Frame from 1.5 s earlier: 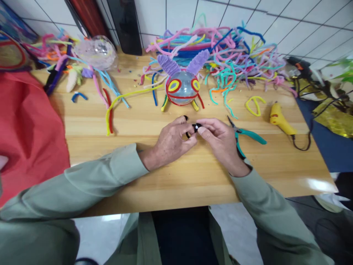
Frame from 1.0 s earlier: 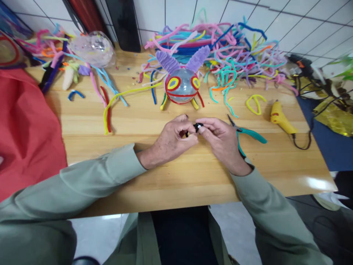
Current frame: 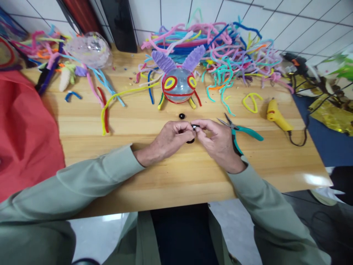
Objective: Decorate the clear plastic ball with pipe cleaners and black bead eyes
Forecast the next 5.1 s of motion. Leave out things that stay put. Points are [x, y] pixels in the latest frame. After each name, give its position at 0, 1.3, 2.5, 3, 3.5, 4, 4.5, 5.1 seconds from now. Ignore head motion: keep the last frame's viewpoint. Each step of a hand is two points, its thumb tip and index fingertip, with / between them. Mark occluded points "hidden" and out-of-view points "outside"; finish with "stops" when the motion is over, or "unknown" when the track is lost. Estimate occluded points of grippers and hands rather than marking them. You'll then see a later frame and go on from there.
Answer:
black bead eye: [194, 127] [195, 125] [199, 133] [198, 135] [198, 129] stops
black pipe cleaner: [190, 141] hidden hidden [195, 142] [195, 138] [196, 143] [199, 144] [195, 140]
left hand: [193, 135]/[190, 140] [200, 130]/[194, 138] [197, 140]/[188, 148] [193, 141]/[184, 148] [195, 135]/[187, 143] [198, 136]/[188, 141] [199, 136]/[187, 143] [197, 128]/[186, 142]
right hand: [198, 129]/[189, 124] [198, 128]/[189, 124] [200, 134]/[196, 140] [199, 135]/[197, 142] [199, 132]/[196, 138] [200, 133]/[199, 141] [200, 131]/[200, 138] [199, 130]/[199, 137]

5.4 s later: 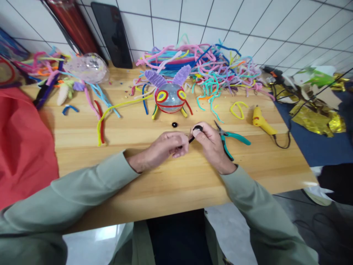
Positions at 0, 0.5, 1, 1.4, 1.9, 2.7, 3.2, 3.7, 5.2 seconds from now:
black bead eye: [197, 129] [193, 135] [189, 133] [187, 132] [188, 134] [187, 137] stops
black pipe cleaner: [191, 140] [189, 141] [191, 124] [193, 121] [190, 122] [189, 121] [198, 123] [196, 131] [199, 136]
left hand: [190, 141]/[183, 153] [178, 128]/[177, 135] [192, 137]/[185, 137] [190, 135]/[185, 133] [191, 139]/[185, 137] [190, 139]/[187, 136] [186, 140]/[186, 137] [188, 138]/[189, 138] [190, 138]/[182, 143]
right hand: [194, 129]/[194, 134] [195, 127]/[191, 127] [194, 134]/[184, 130] [193, 132]/[188, 130] [194, 131]/[187, 130] [190, 135]/[187, 134] [195, 135]/[189, 134] [197, 134]/[193, 134] [191, 136]/[188, 138]

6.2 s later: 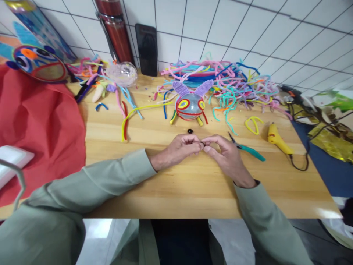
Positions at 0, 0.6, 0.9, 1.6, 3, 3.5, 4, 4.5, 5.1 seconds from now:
teal-handled pliers: [242, 149] [242, 149] [242, 149] [242, 149] [242, 149] [241, 151] [257, 166] [217, 171] [211, 159]
black bead eye: [202, 144] [206, 140] [206, 142] [204, 136] [198, 137] [201, 138] [201, 138] [199, 131] [203, 138]
black pipe cleaner: [206, 145] [204, 145] [204, 145] [204, 143] [209, 139] [210, 135] [208, 145] [207, 134] [214, 140]
left hand: [206, 147]/[198, 153] [206, 141]/[202, 146] [204, 142]/[201, 150] [205, 136]/[198, 145] [205, 143]/[197, 136] [205, 144]/[197, 138] [201, 143]/[202, 135] [202, 137]/[195, 135] [207, 144]/[199, 143]
right hand: [203, 146]/[201, 143] [208, 142]/[206, 137] [206, 143]/[205, 139] [206, 143]/[206, 135] [246, 142]/[241, 146] [235, 157]/[245, 145] [253, 171]/[240, 160] [213, 179]/[209, 170] [206, 166]/[202, 161]

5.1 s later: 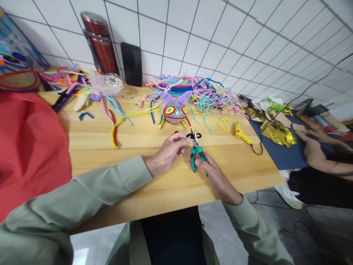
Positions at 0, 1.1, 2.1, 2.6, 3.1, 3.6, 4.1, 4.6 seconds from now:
teal-handled pliers: [197, 151] [203, 151] [221, 143] stops
black bead eye: [189, 136] [188, 136] [194, 141] [193, 139] [192, 140] [191, 140] [192, 140] [189, 145]
black pipe cleaner: [197, 135] [193, 147] [221, 139] stops
left hand: [193, 140]/[186, 141] [193, 140]/[185, 141] [193, 143]/[188, 142] [189, 140]/[188, 141] [192, 142]/[188, 145] [194, 141]/[187, 144] [194, 142]/[188, 145] [185, 144]/[186, 147]
right hand: [193, 159]/[190, 156] [200, 159]/[197, 159] [194, 144]/[189, 140] [193, 141]/[190, 137] [191, 144]/[189, 140] [190, 144]/[189, 139] [191, 144]/[190, 140] [194, 142]/[196, 140]

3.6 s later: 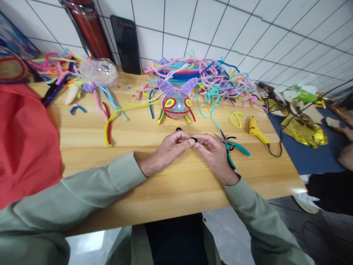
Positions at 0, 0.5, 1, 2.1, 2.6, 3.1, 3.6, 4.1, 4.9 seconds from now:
black bead eye: [194, 140] [195, 140] [191, 145] [188, 148] [191, 135] [193, 136] [193, 138] [195, 137] [193, 140]
black bead eye: [179, 130] [179, 130] [179, 130] [180, 134] [185, 135] [187, 137] [189, 137] [185, 142] [187, 140]
left hand: [197, 142]/[189, 144] [196, 143]/[190, 145] [187, 143]/[188, 147] [177, 136]/[178, 134] [182, 136]/[182, 136] [185, 136]/[187, 136] [187, 138]/[191, 137] [183, 140]/[186, 139] [185, 140]/[186, 138]
right hand: [193, 143]/[191, 138] [193, 144]/[193, 138] [197, 142]/[200, 140] [189, 148]/[188, 148] [191, 137]/[190, 132] [193, 136]/[191, 138] [192, 139]/[193, 140] [193, 138]/[194, 135] [193, 142]/[190, 137]

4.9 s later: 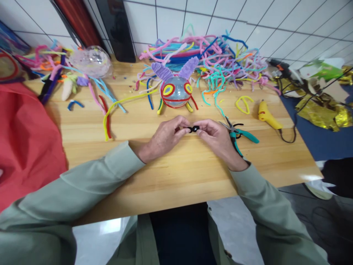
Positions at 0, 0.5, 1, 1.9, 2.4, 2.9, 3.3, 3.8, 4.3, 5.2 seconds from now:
left hand: [187, 130]/[188, 128] [186, 128]/[187, 128] [191, 130]/[190, 132] [195, 135]/[194, 132] [190, 132]/[191, 131] [195, 136]/[195, 134] [196, 137]/[194, 136] [191, 135]/[193, 134] [191, 134]/[192, 135] [193, 134]/[196, 131]

